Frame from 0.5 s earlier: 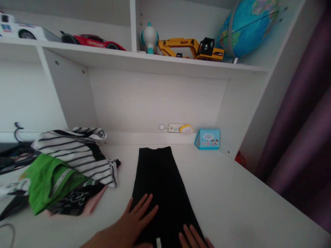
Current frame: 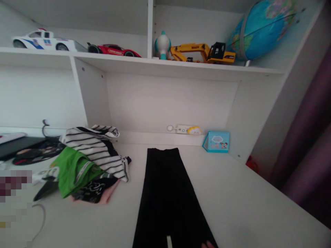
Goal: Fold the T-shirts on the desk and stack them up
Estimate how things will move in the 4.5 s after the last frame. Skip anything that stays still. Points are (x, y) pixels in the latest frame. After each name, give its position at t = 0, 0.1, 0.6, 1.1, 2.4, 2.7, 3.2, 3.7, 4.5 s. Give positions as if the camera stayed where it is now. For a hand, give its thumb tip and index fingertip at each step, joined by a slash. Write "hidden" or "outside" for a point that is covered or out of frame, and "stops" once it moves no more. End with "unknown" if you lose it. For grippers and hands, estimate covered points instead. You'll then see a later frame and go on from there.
black T-shirt with colorful print: (174, 194) (174, 195) (175, 199) (170, 192) (168, 184) (169, 185) (168, 180) (169, 182) (183, 187)

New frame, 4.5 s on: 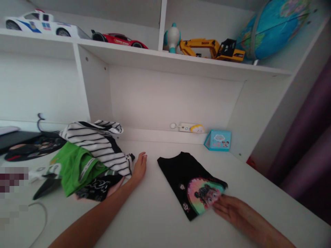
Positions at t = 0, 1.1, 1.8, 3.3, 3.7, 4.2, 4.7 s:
black T-shirt with colorful print: (190, 185) (202, 193) (205, 194) (210, 191) (249, 190) (259, 194) (257, 190)
right hand: (220, 194)/(214, 192) (213, 229)/(216, 209) (223, 181)/(222, 186) (189, 186)/(198, 174) (229, 187)/(233, 176) (252, 202)/(250, 195) (244, 198)/(243, 188)

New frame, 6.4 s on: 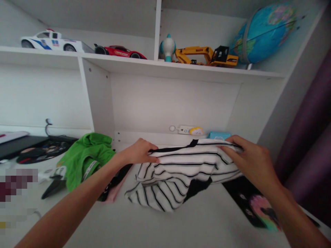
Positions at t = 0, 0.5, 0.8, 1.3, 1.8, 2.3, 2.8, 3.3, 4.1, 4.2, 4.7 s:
white T-shirt with black stripes: (181, 171) (178, 165) (174, 177) (168, 193) (168, 199) (170, 199) (170, 199) (170, 198) hidden hidden hidden
left hand: (159, 159)/(155, 157) (144, 137)/(144, 140) unknown
right hand: (221, 146)/(224, 148) (251, 136)/(250, 133) unknown

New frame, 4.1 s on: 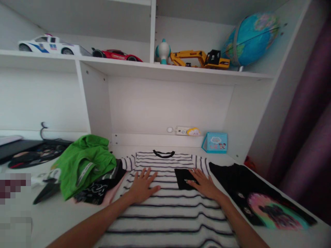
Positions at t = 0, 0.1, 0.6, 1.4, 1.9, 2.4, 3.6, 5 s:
white T-shirt with black stripes: hidden hidden hidden hidden hidden (168, 198) (163, 207) (199, 145)

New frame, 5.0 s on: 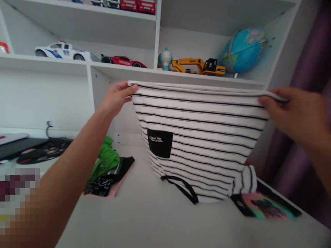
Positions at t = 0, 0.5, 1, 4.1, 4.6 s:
white T-shirt with black stripes: (197, 141) (180, 180) (184, 134) (185, 195) (184, 194)
left hand: (137, 86)/(138, 85) (141, 108)/(138, 111) (132, 119)/(136, 119) (164, 150)/(160, 145) (160, 163)/(157, 156)
right hand: (255, 104)/(257, 101) (230, 113)/(231, 115) (246, 134)/(244, 131) unknown

